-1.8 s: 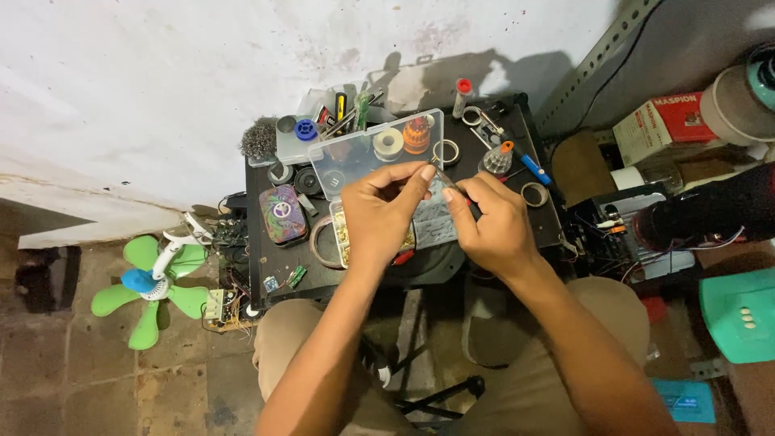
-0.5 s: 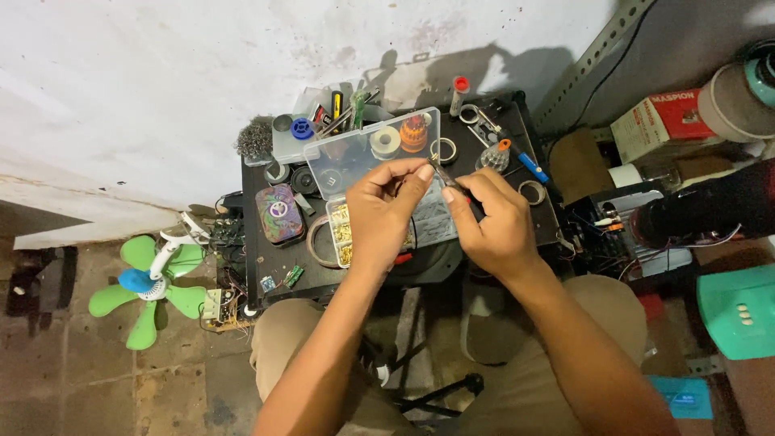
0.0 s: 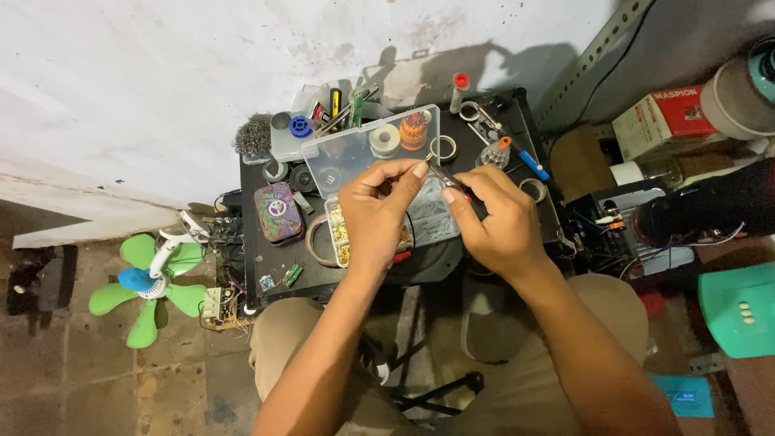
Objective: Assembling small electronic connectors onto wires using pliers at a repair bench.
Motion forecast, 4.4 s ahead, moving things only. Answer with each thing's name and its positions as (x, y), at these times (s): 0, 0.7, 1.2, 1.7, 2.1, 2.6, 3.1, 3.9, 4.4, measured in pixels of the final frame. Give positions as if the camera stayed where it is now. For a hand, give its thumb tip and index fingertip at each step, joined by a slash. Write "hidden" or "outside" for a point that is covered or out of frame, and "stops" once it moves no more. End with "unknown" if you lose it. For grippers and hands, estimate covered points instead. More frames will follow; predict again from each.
needle-nose pliers with red and black handles: (466, 194) (497, 179) (513, 164) (516, 160) (514, 164) (512, 167) (510, 178) (487, 202) (495, 175)
thin black wire with red clip: (411, 224) (421, 198) (424, 228) (427, 226) (452, 190) (453, 198) (454, 192) (451, 183) (454, 189)
small brass terminal connector: (430, 157) (461, 181) hidden hidden hidden hidden (469, 180) (456, 178) (463, 187)
left hand: (426, 167)/(422, 162) (455, 186)/(456, 181) (434, 208)/(454, 168) (434, 176)/(451, 182) (446, 182)/(454, 175) (446, 185)/(453, 181) (448, 184)/(453, 182) (448, 187)/(454, 187) (454, 189)/(457, 184)
right hand: (450, 186)/(453, 185) (466, 178)/(463, 169) (483, 174)/(481, 170) (494, 171)/(485, 170) (499, 175)/(486, 174) (495, 177)/(484, 175) (480, 173)/(477, 171) (468, 181)/(465, 182) (466, 182)/(464, 186)

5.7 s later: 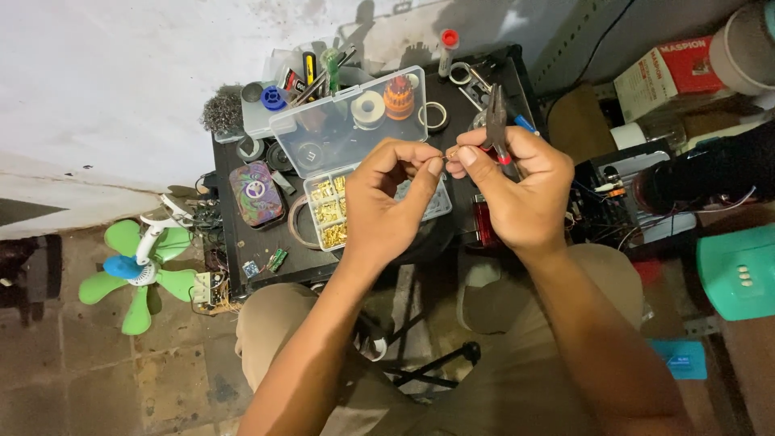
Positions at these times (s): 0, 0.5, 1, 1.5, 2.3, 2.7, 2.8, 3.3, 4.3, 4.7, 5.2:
needle-nose pliers with red and black handles: (501, 147) (496, 152) (492, 157) (488, 156) (487, 158) (486, 161) (486, 162) (483, 166) (484, 162) (483, 166) (479, 171)
thin black wire with red clip: (440, 157) (438, 158) (437, 159) (435, 159) (435, 160) (435, 160) (435, 160) (435, 161) (438, 162) (421, 214) (421, 218)
right hand: (462, 146)/(463, 139) (459, 148)/(459, 139) (455, 149)/(456, 143) (453, 148)/(454, 142) (453, 149)/(453, 144) (457, 150)/(451, 146) (459, 151)/(452, 146) (462, 151)/(452, 147) (459, 146)/(454, 144) (461, 150)/(452, 148) (467, 154)/(451, 156)

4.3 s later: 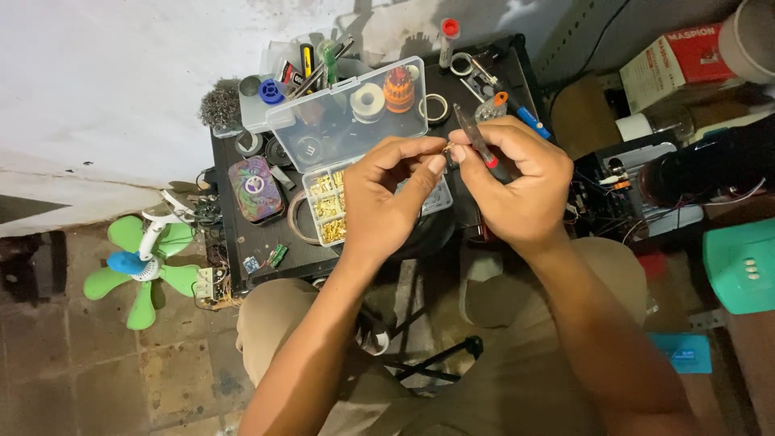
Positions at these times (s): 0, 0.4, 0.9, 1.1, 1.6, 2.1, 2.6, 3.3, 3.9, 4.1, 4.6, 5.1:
needle-nose pliers with red and black handles: (486, 155) (484, 159) (480, 165) (483, 161) (480, 165) (479, 165) (480, 165) (484, 163) (483, 161) (505, 106) (482, 137) (482, 175)
thin black wire with red clip: (438, 155) (421, 209) (421, 213) (422, 212) (421, 213) (422, 213) (423, 212) (423, 212) (425, 208) (424, 201) (424, 193) (418, 194)
small brass terminal connector: (447, 149) (448, 150) (445, 156) (448, 153) (446, 159) (445, 159) (448, 158) (451, 155) (451, 154) (444, 144) (426, 136) (393, 138)
left hand: (440, 158)/(438, 143) (438, 156)/(438, 148) (439, 160)/(440, 154) (439, 160)/(438, 148) (436, 160)/(438, 153) (436, 161)/(440, 156) (440, 163)/(443, 154) (442, 160)/(443, 149) (443, 156)/(444, 151) (432, 148)/(432, 144) (417, 138)/(415, 137) (386, 142)/(385, 142)
right hand: (460, 139)/(454, 136) (462, 143)/(452, 141) (468, 147)/(451, 149) (470, 147)/(454, 148) (465, 151)/(453, 152) (466, 152)/(451, 155) (466, 154)/(455, 154) (468, 153)/(457, 150) (458, 151)/(458, 141) (504, 117)/(485, 115) (456, 140)/(452, 139) (490, 186)/(488, 184)

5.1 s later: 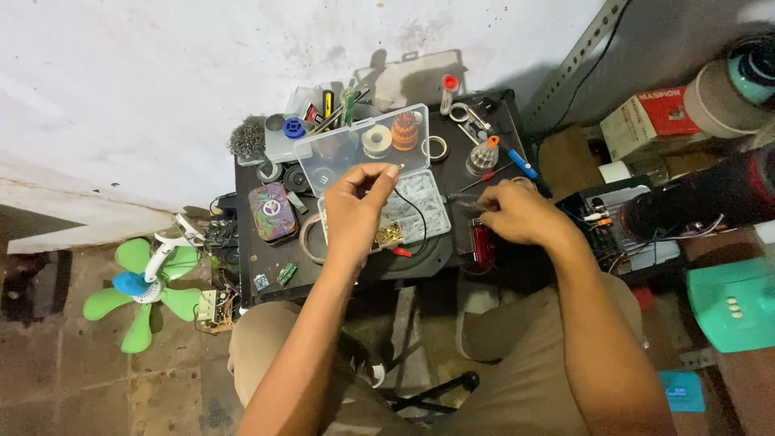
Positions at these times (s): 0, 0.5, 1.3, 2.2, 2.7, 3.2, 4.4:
small brass terminal connector: (402, 166) (395, 169) (403, 171) (411, 178) (406, 183) (407, 193) (413, 193)
left hand: (396, 170)/(395, 169) (388, 173)/(388, 173) (403, 174)/(402, 172) (411, 182)/(412, 176) (397, 189)/(397, 175) (397, 193)/(402, 193) (401, 194)/(408, 195)
right hand: (484, 214)/(483, 213) (472, 214)/(471, 197) (424, 196)/(427, 179) (419, 185)/(416, 177) (417, 186)/(413, 182) (421, 193)/(414, 192) (425, 193)/(418, 192)

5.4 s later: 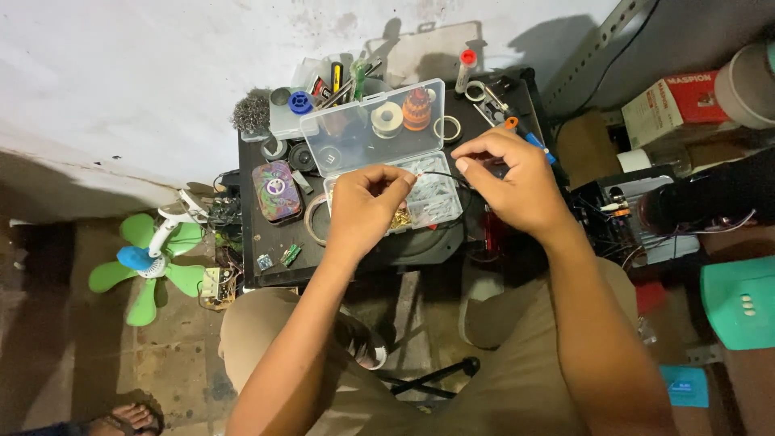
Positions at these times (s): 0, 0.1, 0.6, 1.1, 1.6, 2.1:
thin black wire with red clip: (459, 180) (459, 180) (468, 199) (436, 207) (411, 193) (416, 197)
left hand: (405, 179)/(412, 181) (405, 178)/(412, 179) (380, 176)/(382, 174) (328, 272)/(333, 266) (327, 268)/(331, 264) (314, 286)/(319, 279)
right hand: (462, 161)/(455, 155) (464, 163)/(457, 156) (460, 176)/(455, 172) (438, 199)/(426, 204) (414, 170)/(407, 155) (439, 180)/(445, 161)

